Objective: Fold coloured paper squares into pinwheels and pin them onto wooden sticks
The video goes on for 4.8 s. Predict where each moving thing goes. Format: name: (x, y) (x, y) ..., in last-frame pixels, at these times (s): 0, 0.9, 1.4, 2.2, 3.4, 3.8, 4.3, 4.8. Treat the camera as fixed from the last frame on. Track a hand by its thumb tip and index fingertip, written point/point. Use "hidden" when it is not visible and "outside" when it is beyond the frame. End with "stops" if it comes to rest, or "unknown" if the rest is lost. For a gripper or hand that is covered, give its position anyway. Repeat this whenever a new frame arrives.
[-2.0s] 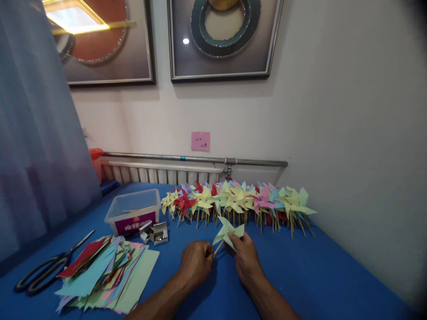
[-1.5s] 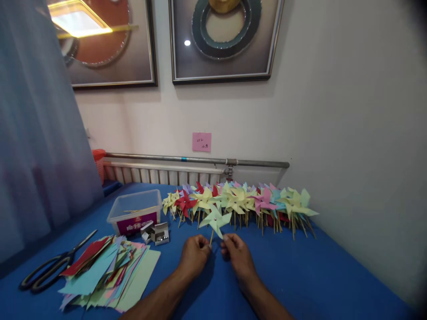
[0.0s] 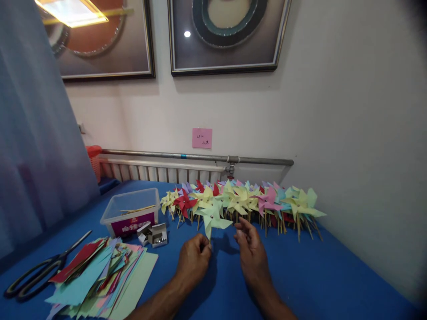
light green paper pinwheel on a stick: (212, 218) (217, 216) (216, 216) (221, 220) (224, 223) (223, 222) stops
right hand: (238, 229)/(238, 219) (216, 245)/(211, 240) (230, 233)/(227, 223) (222, 236)/(222, 239) (223, 240)/(225, 236) (225, 235)/(226, 235) (223, 239)/(226, 234) (225, 235)/(226, 233)

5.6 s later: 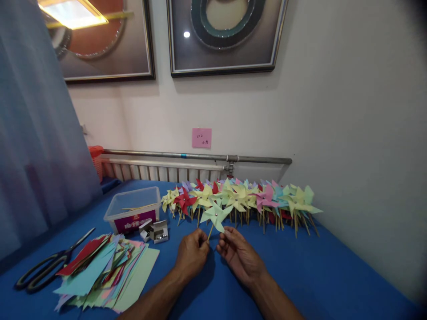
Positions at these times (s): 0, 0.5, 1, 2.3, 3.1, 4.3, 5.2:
light green paper pinwheel on a stick: (217, 215) (217, 215) (215, 215) (217, 215) (218, 223) stops
left hand: (205, 242)/(206, 246) (205, 242)/(205, 245) (204, 242)/(206, 245) (214, 243)/(211, 247) (208, 232)/(205, 229) (202, 224)/(205, 229) (198, 221)/(199, 221)
right hand: (223, 231)/(226, 229) (224, 230)/(227, 233) (225, 229)/(226, 230) (217, 232)/(216, 237) (207, 238)/(210, 252) (204, 241)/(208, 254) (207, 240)/(210, 250)

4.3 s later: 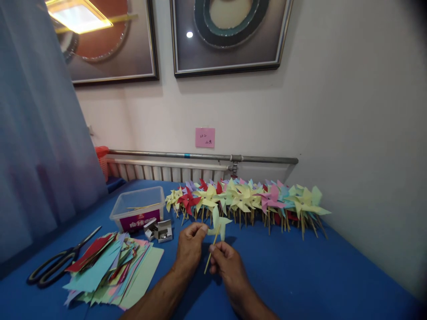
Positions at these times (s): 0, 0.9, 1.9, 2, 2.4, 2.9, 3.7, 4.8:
light green paper pinwheel on a stick: (219, 225) (219, 223) (221, 216) (221, 217) (231, 225) (221, 216) (226, 221) (225, 219)
left hand: (206, 224)/(209, 229) (202, 222)/(203, 221) (220, 243)/(215, 247) (219, 243)/(214, 248) (222, 251)/(218, 255) (216, 242)/(214, 248) (214, 247)/(215, 251) (223, 248)/(220, 254)
right hand: (208, 242)/(212, 255) (211, 241)/(214, 251) (223, 232)/(222, 233) (233, 226)/(230, 230) (251, 217)/(242, 222) (237, 223)/(234, 234) (233, 231)/(233, 239) (220, 238)/(220, 244)

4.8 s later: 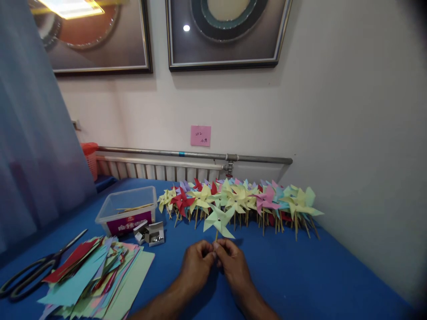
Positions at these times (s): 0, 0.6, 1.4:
light green paper pinwheel on a stick: (220, 220) (212, 216) (207, 200)
left hand: (216, 252)/(214, 257) (208, 250)/(209, 257) (204, 225)/(205, 227)

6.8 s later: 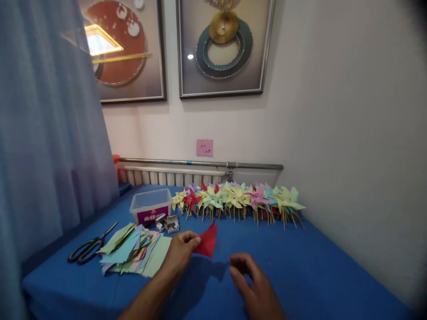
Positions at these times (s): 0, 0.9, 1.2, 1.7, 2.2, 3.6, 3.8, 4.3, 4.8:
red paper square: (207, 241) (219, 234) (221, 235) (222, 235) (221, 239) (221, 240) (221, 239) (223, 237) (225, 238)
left hand: (201, 236)/(200, 242) (217, 226)/(215, 227) (218, 227)/(214, 230) (219, 228)/(213, 232) (217, 225)/(213, 229) (216, 224)/(210, 229) (212, 219)/(210, 227) (215, 227)/(212, 232) (216, 234)/(218, 238)

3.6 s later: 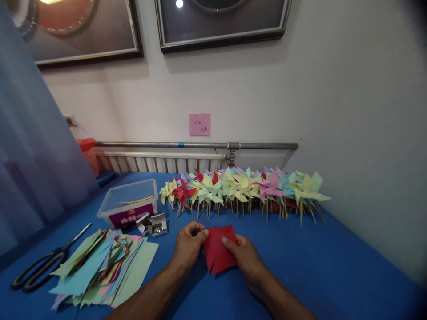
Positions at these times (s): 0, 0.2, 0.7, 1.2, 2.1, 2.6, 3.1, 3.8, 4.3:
left hand: (212, 228)/(205, 233) (207, 223)/(205, 231) (212, 232)/(207, 236) (212, 240)/(216, 246) (212, 239)/(214, 245) (217, 240)/(210, 243) (217, 239)/(210, 242) (220, 240)/(210, 244) (216, 238)/(208, 242)
right hand: (220, 235)/(216, 236) (220, 235)/(217, 236) (223, 234)/(222, 232) (221, 237)/(219, 231) (220, 239)/(222, 233) (219, 242)/(219, 235) (218, 242)/(217, 233) (217, 243)/(215, 231) (226, 229)/(220, 238)

